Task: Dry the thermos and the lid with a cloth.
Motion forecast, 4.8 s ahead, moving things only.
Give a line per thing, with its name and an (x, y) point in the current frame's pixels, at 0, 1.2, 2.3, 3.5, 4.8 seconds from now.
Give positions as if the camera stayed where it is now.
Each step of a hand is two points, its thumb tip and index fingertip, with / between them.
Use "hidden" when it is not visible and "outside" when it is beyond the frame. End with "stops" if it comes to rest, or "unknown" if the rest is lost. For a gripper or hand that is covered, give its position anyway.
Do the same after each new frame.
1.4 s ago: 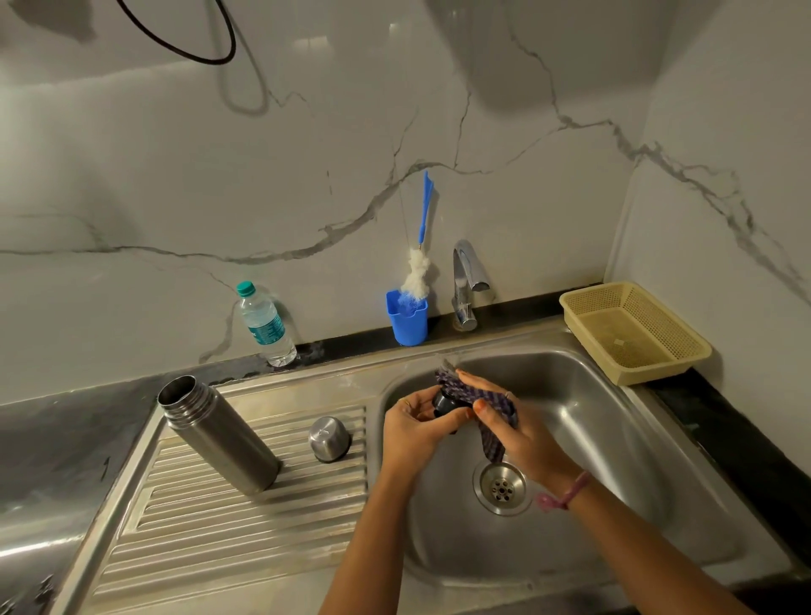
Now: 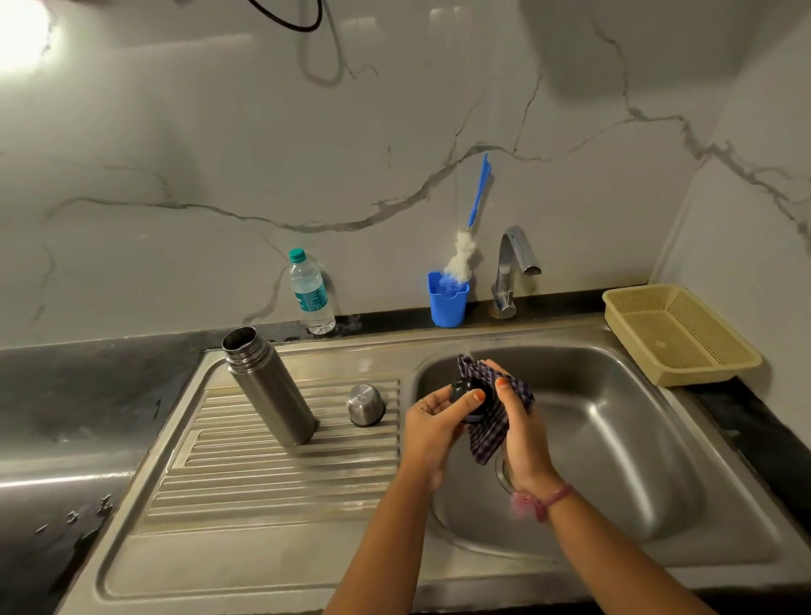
dark checkered cloth: (492, 408) (445, 415) (489, 418) (565, 416) (531, 369)
black thermos stopper: (470, 398) (285, 478) stops
steel thermos cup lid: (365, 403) (365, 403) (362, 405) (470, 392) (503, 378)
left hand: (482, 399)/(481, 391) (314, 487)/(273, 449) (383, 427)/(341, 402) (483, 407)/(441, 374) (488, 377)/(503, 374)
right hand: (496, 381)/(485, 365) (461, 390)/(452, 383) (504, 393)/(494, 387) (587, 390)/(570, 381) (520, 360)/(505, 346)

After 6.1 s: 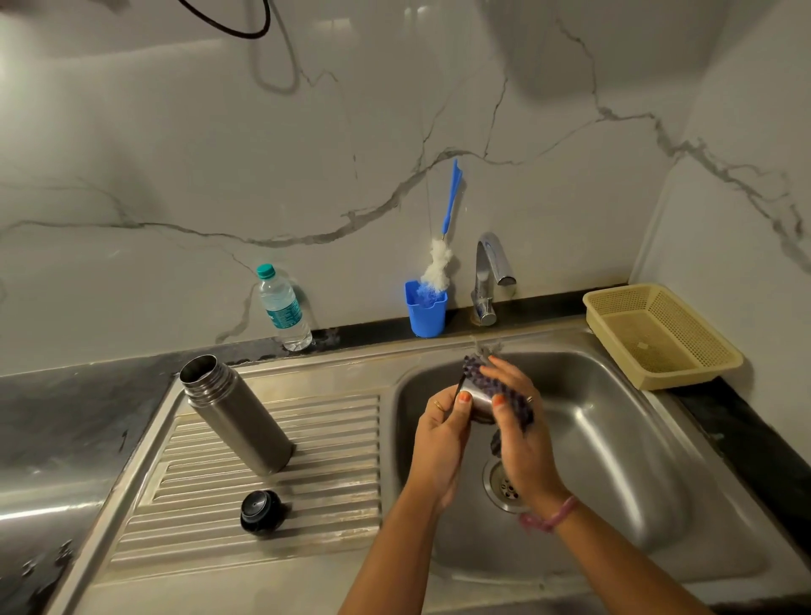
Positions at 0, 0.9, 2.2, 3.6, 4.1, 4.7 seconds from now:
dark checkered cloth: (504, 396) (518, 401) (531, 386) (519, 418) (509, 415) (519, 420)
steel thermos cup lid: (478, 401) (506, 409) (500, 397) (507, 399) (483, 402) (500, 403)
left hand: (466, 397)/(479, 394) (503, 388)/(510, 396) (482, 399)/(499, 394) (491, 410)/(498, 405) (496, 396)/(489, 398) (508, 411)/(506, 387)
right hand: (491, 390)/(484, 367) (509, 375)/(497, 372) (511, 390)/(516, 362) (523, 375)/(510, 371) (501, 383)/(490, 377) (526, 359)/(495, 369)

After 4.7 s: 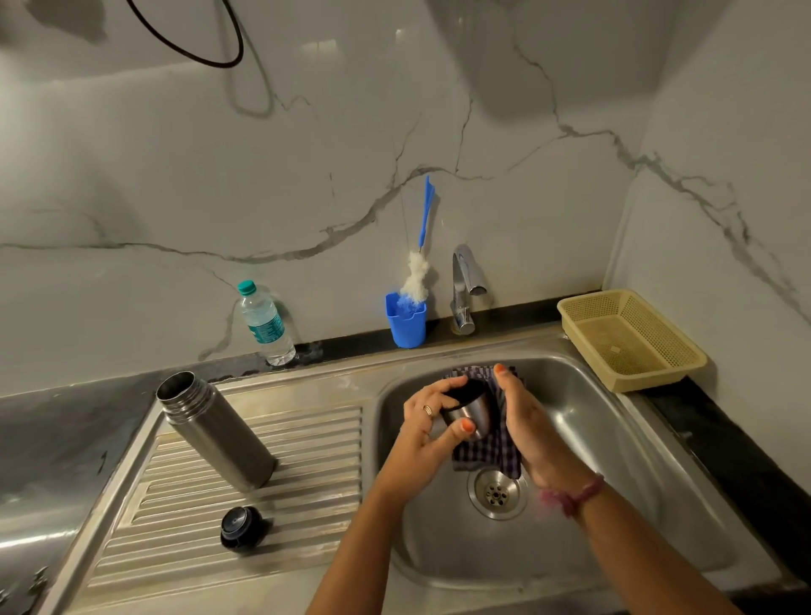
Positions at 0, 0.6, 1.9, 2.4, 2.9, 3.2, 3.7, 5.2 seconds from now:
dark checkered cloth: (490, 425) (494, 453) (492, 412) (477, 420) (477, 382) (469, 400) (504, 438) (466, 401)
steel thermos cup lid: (469, 408) hidden (474, 416) (478, 407) (483, 397) (484, 402) (485, 408) (463, 425)
right hand: (495, 365)/(468, 377) (507, 377)/(465, 404) (485, 425)/(479, 379) (473, 453)/(462, 390) (480, 363)/(471, 386) (465, 414)/(453, 374) (490, 363)/(481, 393) (473, 411)/(458, 377)

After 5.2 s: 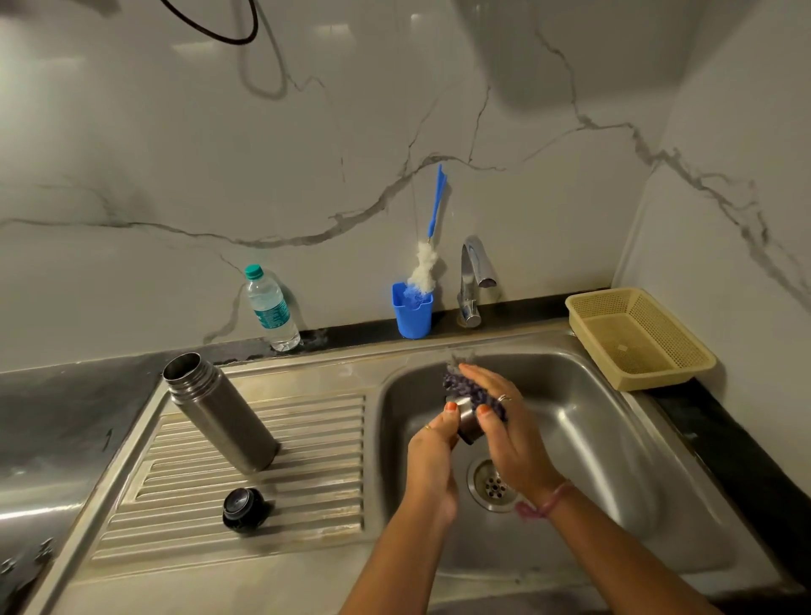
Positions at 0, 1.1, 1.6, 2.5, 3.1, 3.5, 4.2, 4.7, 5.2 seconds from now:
dark checkered cloth: (471, 393) (484, 455) (467, 464) (441, 458) (440, 451) (469, 436) (571, 420) (628, 352) (640, 325)
steel thermos cup lid: (468, 417) (410, 417) (346, 428) (315, 434) stops
left hand: (460, 413)/(479, 411) (411, 442)/(416, 446) (345, 444)/(349, 439) (322, 442)/(315, 419) (399, 423)/(439, 443) (439, 425)/(462, 426) (555, 390)/(571, 399) (576, 323)/(580, 307) (598, 281)/(626, 278)
right hand: (479, 404)/(465, 369) (510, 415)/(482, 425) (494, 427)/(472, 439) (465, 420)/(441, 434) (459, 412)/(440, 421) (493, 414)/(520, 393) (602, 389)/(555, 387) (671, 350)/(658, 345) (680, 344)/(693, 325)

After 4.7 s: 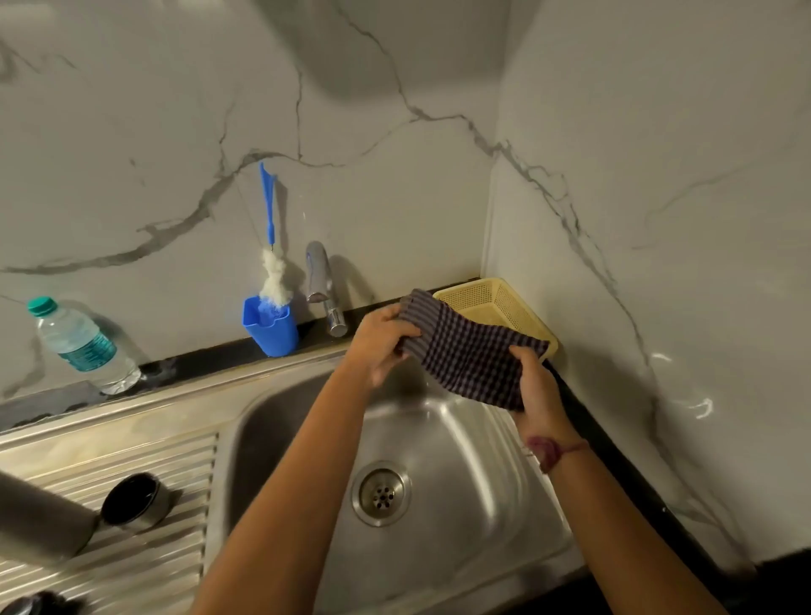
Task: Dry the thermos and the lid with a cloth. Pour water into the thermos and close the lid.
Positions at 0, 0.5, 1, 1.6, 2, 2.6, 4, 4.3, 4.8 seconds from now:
dark checkered cloth: (471, 353) (490, 322) (490, 331) (482, 315) stops
black thermos stopper: (35, 605) (35, 605) (35, 605) (35, 605) (35, 605) (35, 605) (39, 614) (52, 605) (106, 579)
left hand: (419, 330)/(424, 312) (452, 278)/(478, 272) (466, 304)/(486, 280) (441, 322)/(453, 305) (323, 436)/(331, 407) (83, 578)/(101, 537) outside outside (4, 551)/outside
right hand: (505, 348)/(495, 344) (522, 336)/(533, 315) (513, 341)/(518, 363) (496, 331)/(500, 343) (388, 381)/(389, 379) (219, 489)/(215, 482) outside/(34, 586) outside/(48, 578) outside/(110, 549)

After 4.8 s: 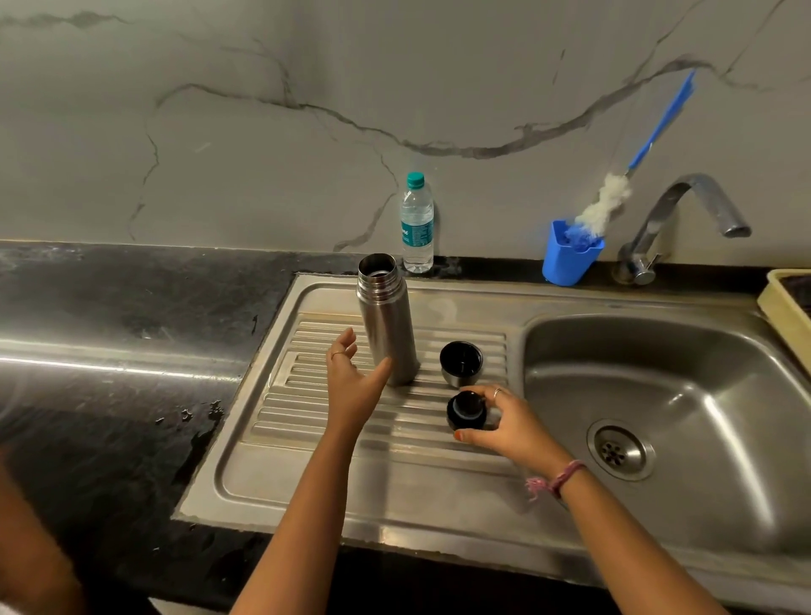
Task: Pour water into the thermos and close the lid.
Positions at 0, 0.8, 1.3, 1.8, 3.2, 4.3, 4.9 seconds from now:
black thermos stopper: (466, 411) (419, 435) stops
plastic water bottle with teal label: (417, 226) (417, 226) (417, 226) (417, 226) (440, 152) (533, 299) (520, 327)
left hand: (391, 359)/(353, 331) (345, 358)/(328, 347) (339, 317)/(322, 301) (362, 241)/(351, 225) (383, 154)/(369, 132) (557, 365)/(519, 316) (539, 393)/(509, 342)
right hand: (455, 435)/(461, 390) (411, 460)/(408, 407) (441, 405)/(433, 366) (441, 228)/(444, 215) (427, 56)/(453, 60) (572, 225)/(582, 215) (564, 277)/(544, 254)

